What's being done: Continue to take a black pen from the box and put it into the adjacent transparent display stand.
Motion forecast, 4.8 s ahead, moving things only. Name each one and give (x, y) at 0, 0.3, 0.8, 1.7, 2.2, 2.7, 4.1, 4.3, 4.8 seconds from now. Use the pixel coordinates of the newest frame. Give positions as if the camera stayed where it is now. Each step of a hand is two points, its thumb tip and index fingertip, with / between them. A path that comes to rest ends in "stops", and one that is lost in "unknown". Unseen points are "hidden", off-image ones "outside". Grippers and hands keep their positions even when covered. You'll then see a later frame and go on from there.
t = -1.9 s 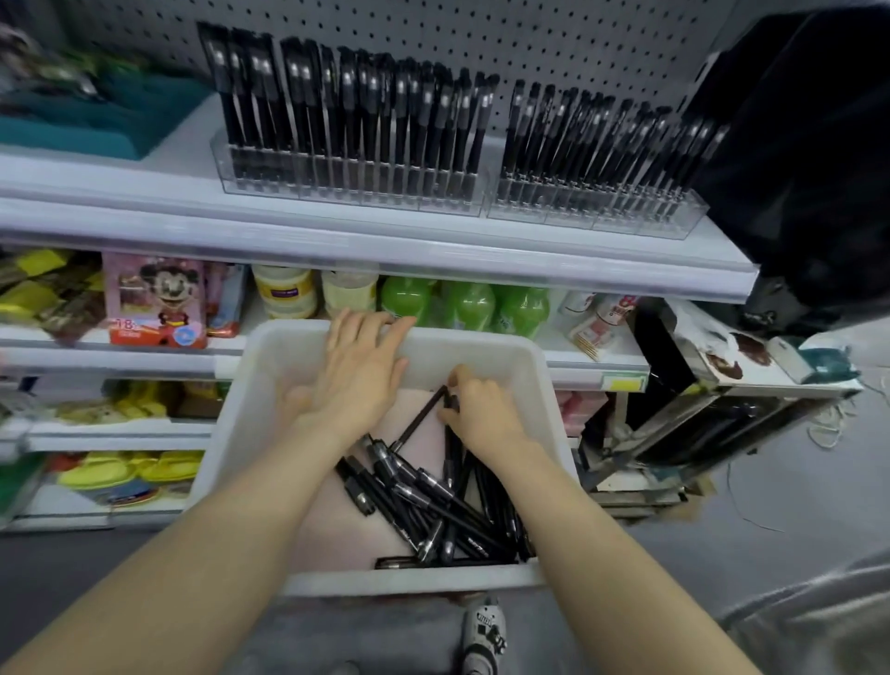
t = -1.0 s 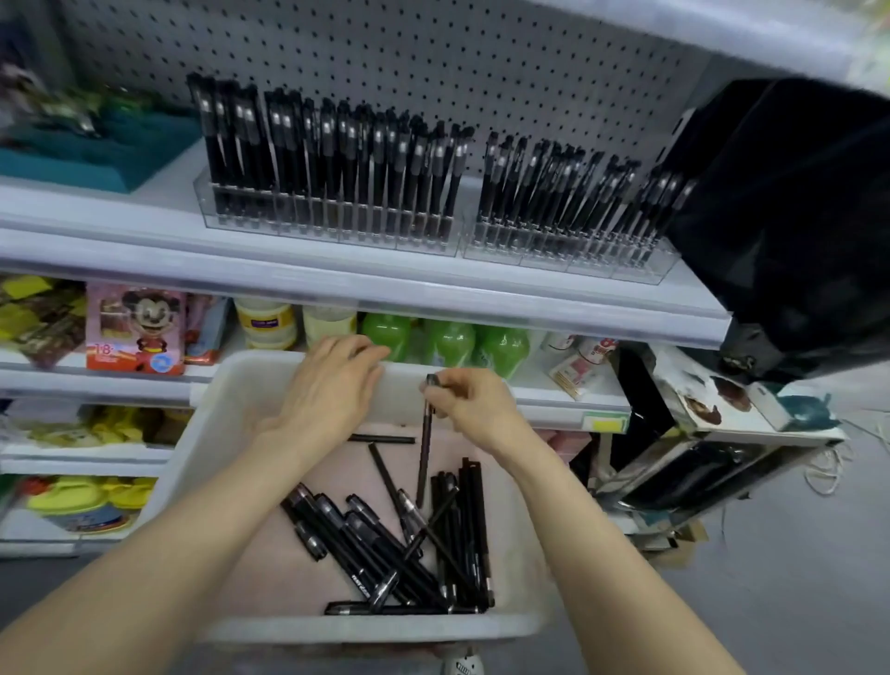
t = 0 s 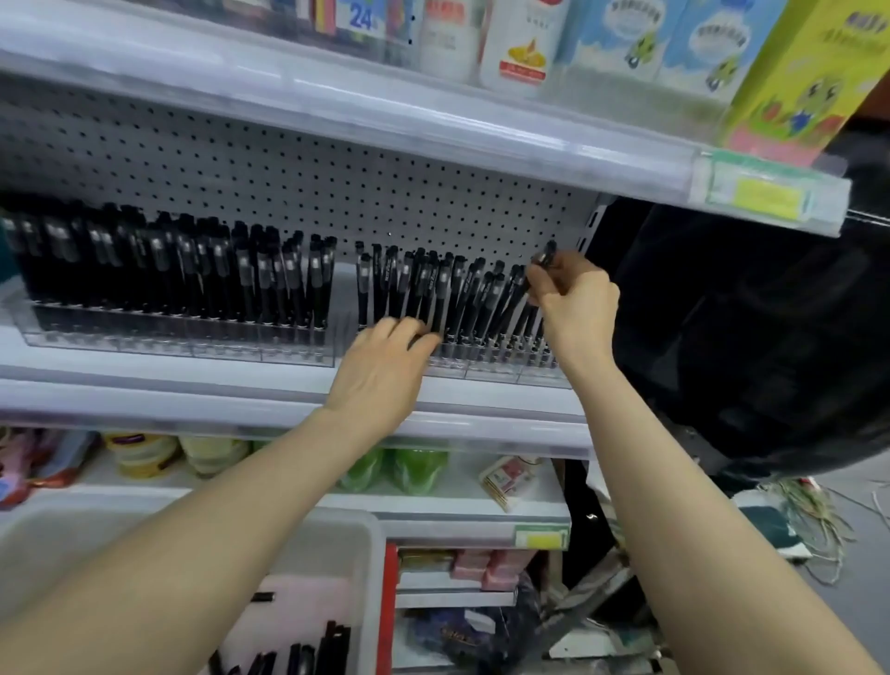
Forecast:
black pen: (533, 285) (509, 303) hidden hidden hidden hidden hidden hidden hidden
black pen: (261, 597) (261, 597) (261, 597) (253, 584) (288, 549) (435, 426) (529, 310) hidden hidden
left hand: (407, 370)/(429, 336) (408, 370)/(431, 336) (378, 388)/(396, 345) (181, 546)/(208, 491) (172, 513)/(209, 494) (342, 428)/(357, 404) (434, 378)/(445, 331) (411, 396)/(427, 347) (212, 520)/(231, 488)
right hand: (531, 263)/(539, 265) (507, 298)/(513, 295) (509, 325)/(520, 309) (245, 619)/(234, 600) (282, 608)/(271, 598) (407, 438)/(396, 462) (518, 326)/(520, 329) (521, 339)/(527, 333) (308, 495)/(303, 493)

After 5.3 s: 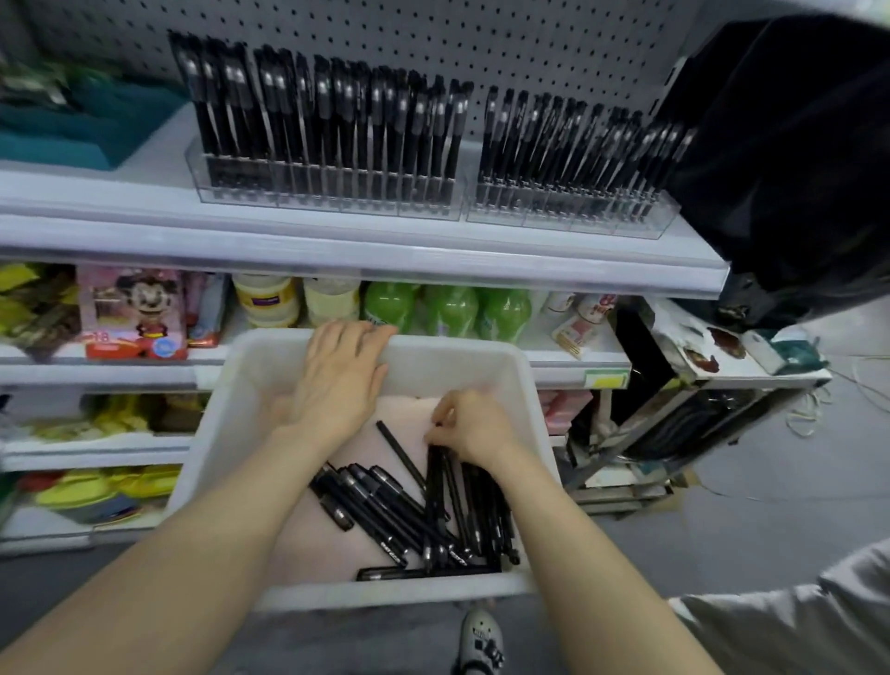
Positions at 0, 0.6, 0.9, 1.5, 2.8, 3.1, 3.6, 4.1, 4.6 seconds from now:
black pen: (435, 494) (468, 388) (545, 282) (691, 136) hidden hidden hidden hidden hidden
black pen: hidden (464, 471) (464, 471) (464, 471) (464, 471) (464, 471) (461, 479) (476, 317) (579, 237)
left hand: (381, 366)/(384, 328) (400, 320)/(387, 338) (503, 247)/(500, 236) (578, 214)/(580, 180) (462, 294)/(468, 275) (396, 365)/(395, 332) (395, 371)/(399, 331) (452, 338)/(446, 333) (539, 229)/(548, 209)
right hand: (427, 437)/(436, 425) (459, 347)/(455, 350) (554, 247)/(548, 242) (715, 103)/(710, 100) (551, 263)/(546, 257) (455, 383)/(451, 373) (448, 412)/(436, 395) (520, 283)/(514, 272) (573, 248)/(573, 239)

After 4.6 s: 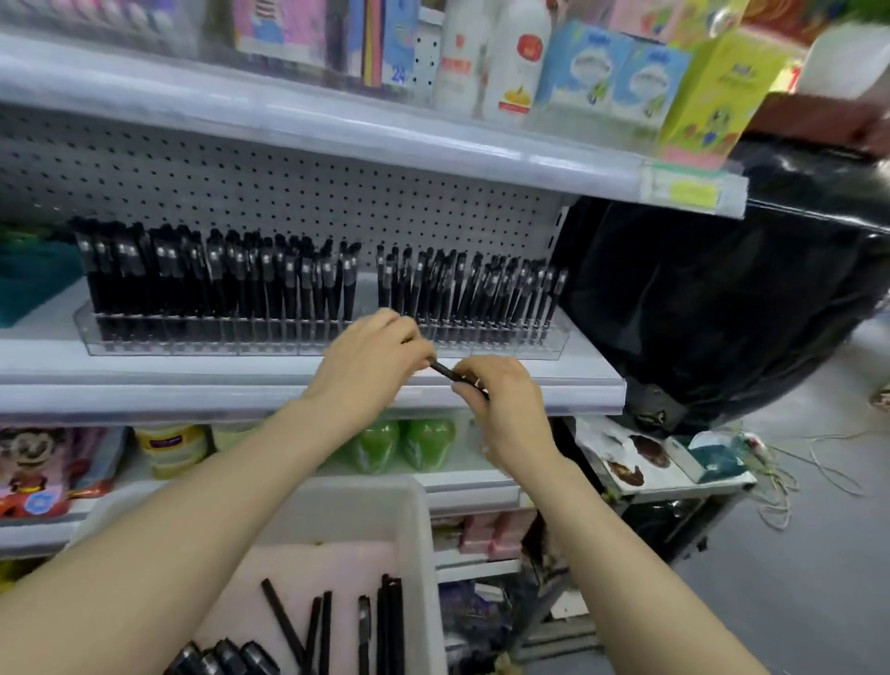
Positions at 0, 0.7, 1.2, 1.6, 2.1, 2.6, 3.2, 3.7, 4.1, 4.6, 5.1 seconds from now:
black pen: (456, 376) (563, 268) (540, 293) hidden hidden hidden hidden hidden hidden hidden hidden
black pen: (311, 633) (311, 633) (311, 633) (311, 633) (311, 633) outside (357, 467) (433, 387) (573, 304) (558, 268) (552, 292)
left hand: (421, 368)/(428, 350) (442, 355)/(453, 322) (438, 358)/(453, 324) (441, 360)/(452, 322) (327, 459)/(331, 437) (279, 530)/(294, 473) (325, 491)/(328, 487) (414, 383)/(408, 381) (445, 356)/(446, 323) stops
right hand: (455, 384)/(456, 376) (555, 280)/(553, 283) (525, 317)/(528, 316) (527, 321)/(532, 325) (400, 411)/(402, 410) (302, 626)/(332, 601) (379, 438)/(396, 435) (452, 397)/(453, 388) (568, 313)/(569, 311) (550, 283)/(550, 286) (538, 314)/(538, 318)

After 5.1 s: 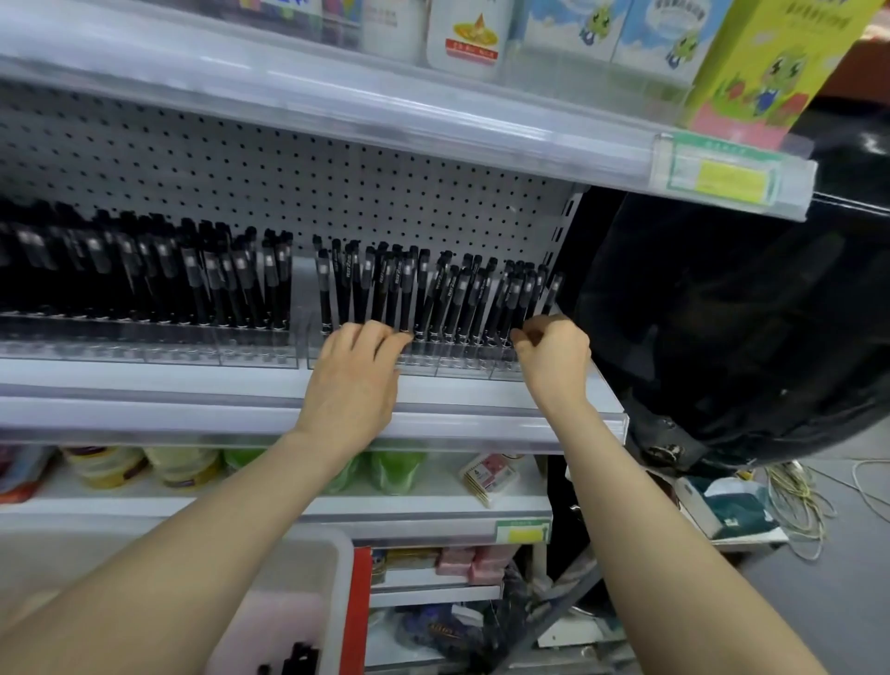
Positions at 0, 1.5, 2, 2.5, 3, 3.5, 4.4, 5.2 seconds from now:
black pen: hidden outside outside (251, 476) (551, 342) (559, 288) (540, 308) hidden
left hand: (391, 373)/(399, 336) (159, 567)/(183, 513) (179, 589)/(218, 553) (249, 469)/(253, 453) (424, 377)/(425, 324) (412, 375)/(419, 336) (404, 376)/(420, 331) (128, 578)/(169, 519)
right hand: (522, 328)/(523, 332) outside (192, 612)/(185, 633) (332, 462)/(347, 446) (564, 337)/(554, 351) (565, 278)/(570, 281) (536, 330)/(539, 335) (202, 652)/(201, 665)

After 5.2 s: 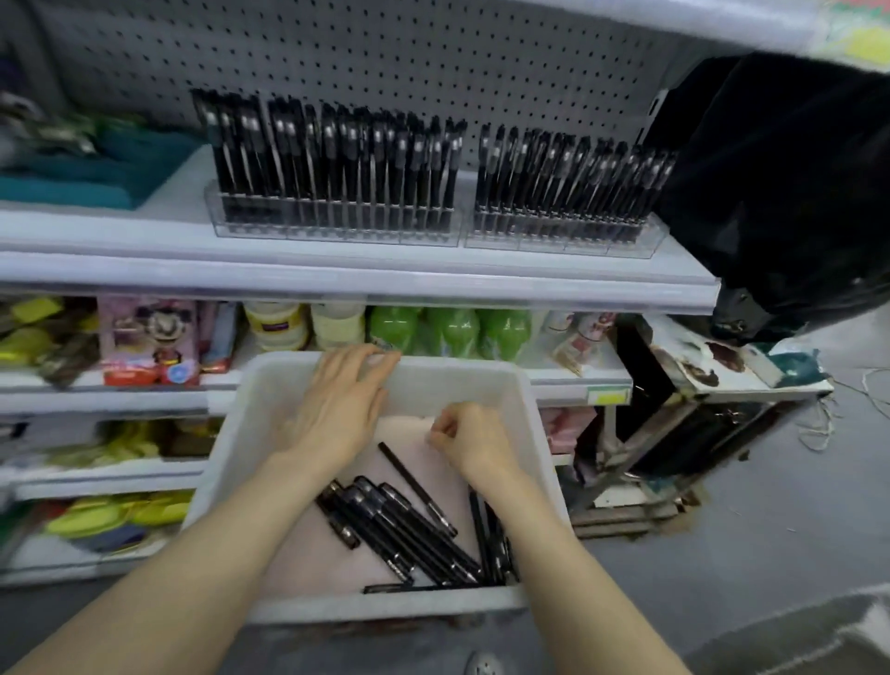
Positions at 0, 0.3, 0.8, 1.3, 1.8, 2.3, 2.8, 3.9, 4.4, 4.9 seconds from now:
black pen: (417, 488) (422, 486) (432, 412) (545, 296) (706, 219) (673, 187) (668, 191) hidden hidden hidden
bunch of black pens: (400, 532) (400, 532) (400, 532) (400, 532) hidden hidden hidden (394, 543) (401, 488) (397, 439)
left hand: (377, 390)/(387, 356) (367, 398)/(391, 352) (409, 403)/(431, 380) (510, 325)/(507, 316) (576, 247)/(589, 205) (566, 251)/(575, 216) (570, 250)/(577, 215) (352, 386)/(367, 351) stops
right hand: (432, 440)/(437, 445) (416, 485)/(427, 481) (438, 415)/(439, 416) (534, 307)/(536, 304) (714, 213)/(702, 225) (678, 183)/(673, 190) (664, 206)/(661, 212) (382, 544)/(392, 491) (398, 523)/(399, 479) (421, 468)/(429, 450)

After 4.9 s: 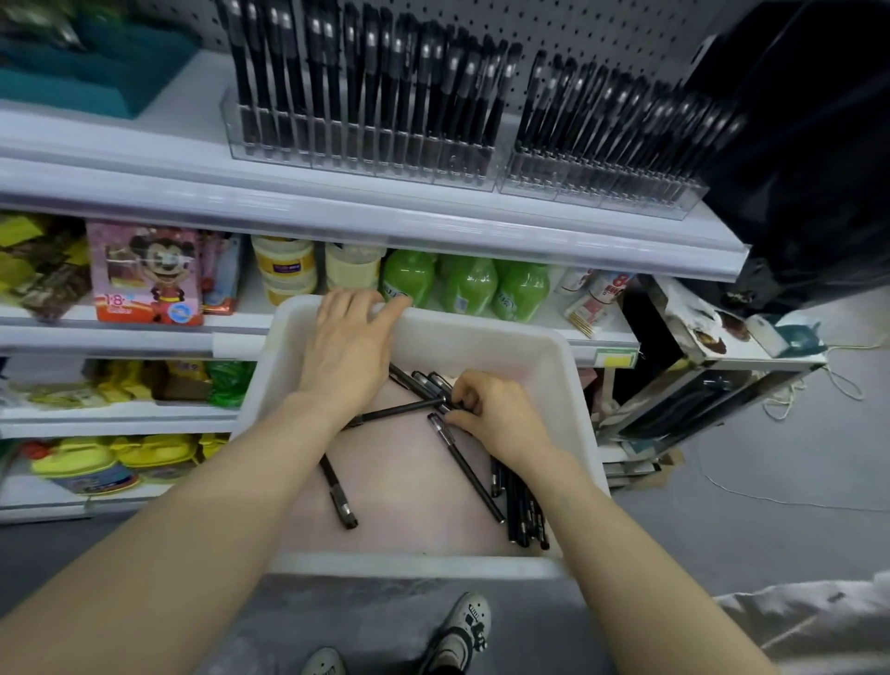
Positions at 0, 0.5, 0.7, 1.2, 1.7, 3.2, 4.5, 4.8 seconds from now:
black pen: hidden (448, 395) (450, 395) (458, 355) (523, 236) hidden hidden hidden
black pen: hidden hidden hidden hidden (513, 407) (513, 407) (548, 284) (602, 148)
left hand: (378, 335)/(399, 295) (378, 338)/(401, 298) (378, 338)/(400, 298) (427, 339)/(430, 318) (482, 274)/(474, 277) (429, 270)/(435, 239) (414, 325)/(410, 313) (474, 233)/(478, 211)
right hand: (446, 420)/(455, 403) (451, 416)/(453, 402) (456, 415)/(451, 406) (472, 361)/(469, 350) (533, 232)/(531, 232) (530, 184)/(526, 184) (540, 266)/(537, 259) (606, 126)/(610, 136)

